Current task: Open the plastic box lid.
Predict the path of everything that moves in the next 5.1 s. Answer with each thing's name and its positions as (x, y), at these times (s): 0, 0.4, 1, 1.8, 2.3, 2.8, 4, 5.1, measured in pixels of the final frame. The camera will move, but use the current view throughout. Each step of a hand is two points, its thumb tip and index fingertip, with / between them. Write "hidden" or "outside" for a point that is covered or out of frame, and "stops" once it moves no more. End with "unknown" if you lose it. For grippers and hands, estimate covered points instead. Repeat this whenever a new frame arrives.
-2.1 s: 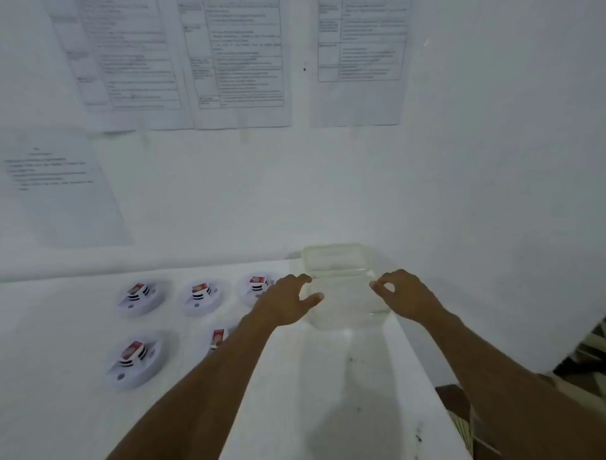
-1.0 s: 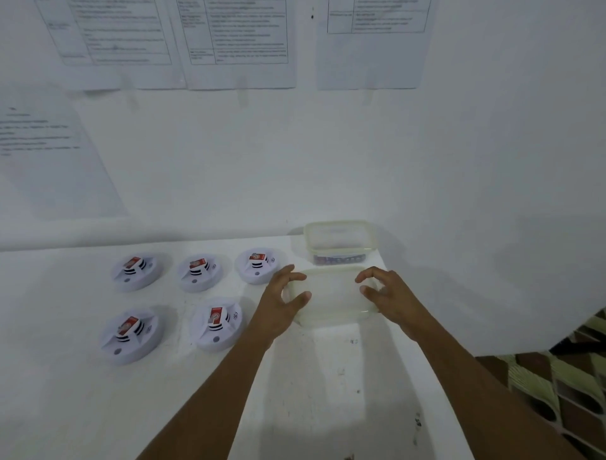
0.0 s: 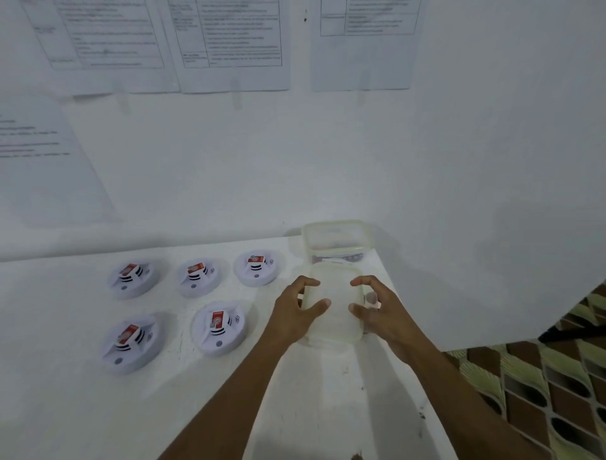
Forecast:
larger clear plastic box: (333, 311) (335, 310) (329, 307) (333, 307) (333, 307) (310, 279) (350, 301) (346, 305)
larger clear lid with green seal: (333, 301) (334, 300) (326, 296) (333, 258) (342, 290) (399, 279) (349, 313) (347, 315)
left hand: (329, 296)/(319, 283) (332, 299)/(320, 284) (309, 298)/(289, 274) (277, 254)/(278, 243) (312, 302)/(295, 268) (303, 304)/(274, 252) (341, 311)/(311, 274) (317, 235)/(312, 222)
right hand: (349, 303)/(351, 286) (339, 289)/(341, 264) (345, 295)/(360, 278) (391, 257)/(394, 233) (379, 289)/(384, 263) (438, 278)/(442, 249) (392, 286)/(387, 278) (356, 229)/(359, 225)

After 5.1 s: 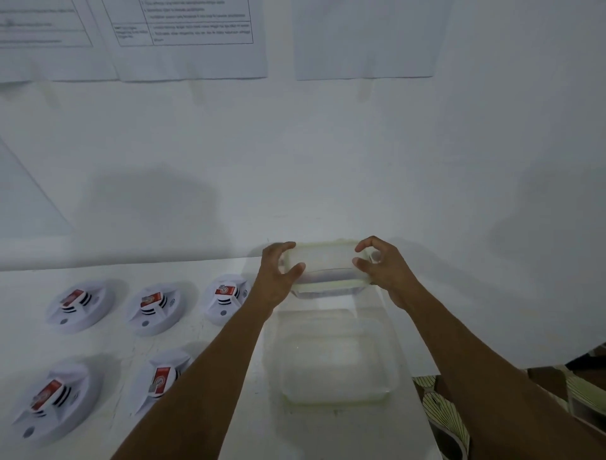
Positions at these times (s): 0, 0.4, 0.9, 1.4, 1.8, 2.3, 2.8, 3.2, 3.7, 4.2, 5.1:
small clear box of batteries: (328, 275) (325, 284) (322, 283) (323, 283) (322, 284) (323, 289) (323, 289) (322, 285) (304, 262) (335, 282) (327, 273)
small clear lid with green seal: (328, 261) (324, 272) (322, 271) (324, 272) (323, 270) (324, 251) (335, 272) (384, 269) (359, 283) (329, 283) (329, 283)
left hand: (303, 263)/(298, 246) (307, 273)/(289, 266) (318, 261)/(306, 244) (324, 263)/(310, 250) (292, 268)/(275, 253) (273, 255)/(265, 238) (289, 268)/(280, 251) (321, 308)/(302, 253) (300, 291)/(273, 235) (325, 300)/(296, 244) (297, 294)/(287, 268)
right hand: (353, 258)/(356, 253) (339, 270)/(345, 254) (334, 267)/(338, 250) (330, 264)/(333, 245) (337, 269)/(355, 257) (382, 255)/(388, 226) (376, 270)/(386, 249) (426, 273)/(434, 249) (396, 277)/(407, 251) (380, 273)/(380, 263) (376, 293)/(376, 273)

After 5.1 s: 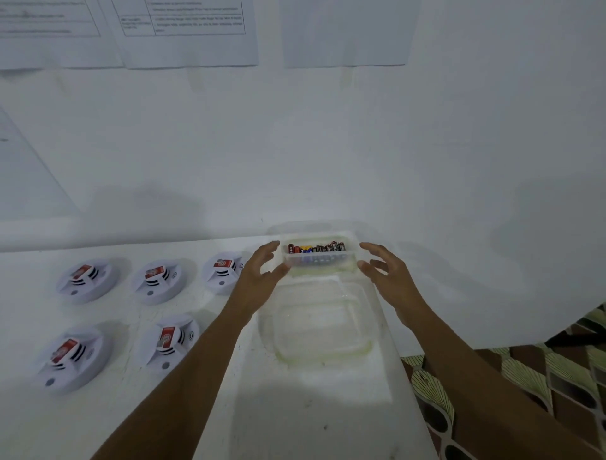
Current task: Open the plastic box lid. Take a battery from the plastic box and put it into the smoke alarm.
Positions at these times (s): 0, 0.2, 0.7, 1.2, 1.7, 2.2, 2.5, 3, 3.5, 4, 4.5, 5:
larger clear plastic box: (320, 318) (320, 318) (325, 306) (326, 298) stops
larger clear lid with green seal: (321, 331) (321, 331) (326, 315) (328, 306) stops
round white smoke alarm: (170, 343) (170, 343) (170, 343) (170, 343) (170, 348) (166, 344) (176, 324) (188, 328) (177, 337) (166, 336) (167, 337) (159, 337)
white alarm mounting plate: hidden hidden hidden hidden hidden hidden (171, 326) (186, 327) (175, 338) (164, 337) (167, 335) (158, 331)
left hand: (288, 262)/(280, 240) (280, 304)/(280, 281) (284, 306)/(278, 283) (278, 299)/(274, 280) (179, 380)/(167, 326) (163, 358)/(161, 314) (171, 369)/(153, 302) (192, 368)/(172, 295) (186, 388)/(178, 298) (172, 383)/(166, 303) (175, 375)/(169, 307) (168, 378)/(159, 305)
right hand: (359, 260)/(359, 243) (368, 297)/(363, 283) (370, 294)/(362, 279) (377, 274)/(368, 261) (225, 373)/(220, 365) (194, 350)/(189, 321) (193, 343)/(208, 302) (201, 333)/(213, 298) (187, 344)/(198, 311) (181, 338)/(194, 303) (153, 359)/(176, 306) (179, 330)/(174, 292)

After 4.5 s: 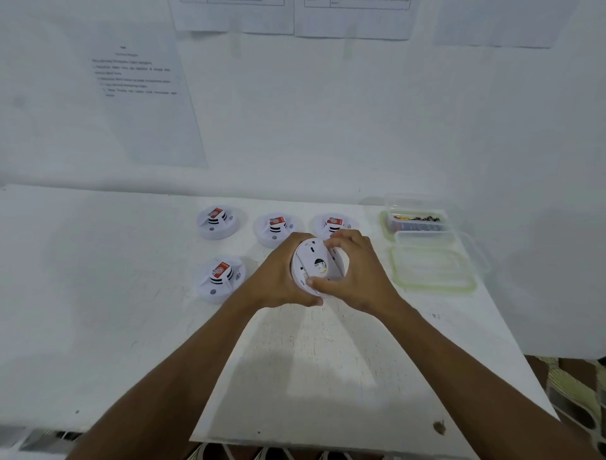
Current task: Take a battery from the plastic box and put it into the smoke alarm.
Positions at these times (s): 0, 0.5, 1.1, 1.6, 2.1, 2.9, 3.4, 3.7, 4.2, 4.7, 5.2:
round white smoke alarm: (317, 267) (306, 267) (296, 262) (329, 258) (328, 255) (375, 246) (379, 245) (376, 245) (365, 248) (372, 244) (381, 239)
white alarm mounting plate: (321, 265) (323, 257) (338, 287) stops
dark blue and red battery: hidden (296, 254) (290, 246) (328, 240) (326, 240) (422, 254) (406, 261) stops
black battery with white lettering: hidden (300, 262) (293, 254) (332, 248) (332, 247) (373, 238) (378, 237) (375, 238) (365, 240) (411, 232) (417, 262)
left hand: (324, 298)/(319, 243) (316, 300)/(305, 242) (302, 296)/(293, 236) (336, 284)/(331, 233) (335, 283)/(331, 236) (377, 282)/(372, 222) (383, 281)/(375, 220) (382, 279)/(375, 222) (376, 275)/(366, 222) (376, 277)/(367, 219) (385, 271)/(376, 216)
right hand: (311, 281)/(324, 243) (336, 260)/(335, 228) (341, 265)/(334, 247) (314, 244)/(331, 213) (319, 246)/(329, 225) (417, 245)/(419, 243) (417, 232)/(408, 232) (392, 232)/(384, 232) (380, 235)/(375, 238) (414, 224)/(421, 223) (427, 260)/(416, 253)

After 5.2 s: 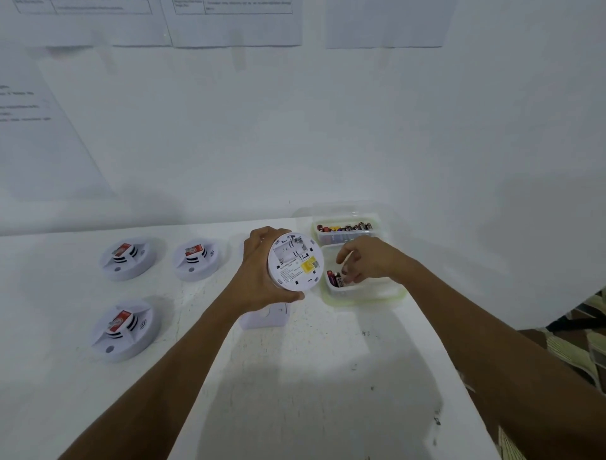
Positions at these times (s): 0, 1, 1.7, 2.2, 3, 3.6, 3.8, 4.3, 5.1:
round white smoke alarm: (295, 262) (293, 243) (284, 249) (282, 249) (273, 251) (267, 267) (257, 273) (241, 312) (199, 322)
red battery: hidden (326, 218) (281, 244) (278, 242) (270, 244) (260, 260) (257, 262) (235, 304) (195, 314)
red battery: hidden hidden hidden hidden (322, 219) (263, 248) (255, 255) (233, 294) (191, 306)
left hand: (305, 295)/(292, 236) (304, 269)/(289, 219) (300, 267)/(286, 219) (294, 279)/(282, 224) (287, 278)/(275, 225) (281, 293)/(273, 247) (274, 304)/(260, 242) (252, 347)/(237, 277) (207, 364)/(195, 293)
right hand: (353, 273)/(342, 267) (328, 207)/(330, 207) (297, 243)/(294, 235) (329, 215)/(318, 212) (324, 214)/(324, 209) (266, 246)/(263, 241) (245, 265)/(255, 228) (225, 294)/(241, 261) (263, 324)/(253, 297)

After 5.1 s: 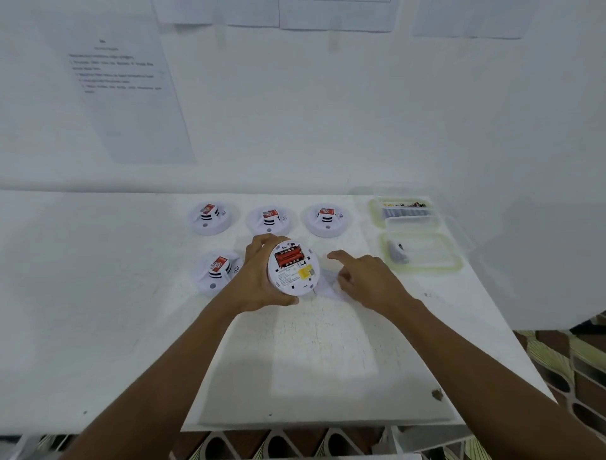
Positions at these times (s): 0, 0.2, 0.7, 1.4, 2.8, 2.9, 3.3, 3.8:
round white smoke alarm: (294, 267) (293, 268) (294, 267) (313, 259) (315, 255) (314, 256) (316, 240) (316, 252)
white alarm mounting plate: (333, 286) (335, 286) (344, 272) (317, 257) (318, 256) (317, 256) hidden hidden
left hand: (300, 302)/(292, 243) (299, 303)/(292, 243) (303, 301)/(292, 245) (323, 292)/(311, 235) (332, 279)/(321, 234) (330, 281)/(321, 234) (335, 266)/(314, 218) (309, 248)/(301, 229)
right hand: (339, 278)/(330, 255) (331, 298)/(331, 269) (349, 268)/(343, 250) (317, 262)/(323, 249) (308, 245)/(325, 233) (309, 245)/(325, 237) (312, 242)/(315, 234) (322, 262)/(324, 236)

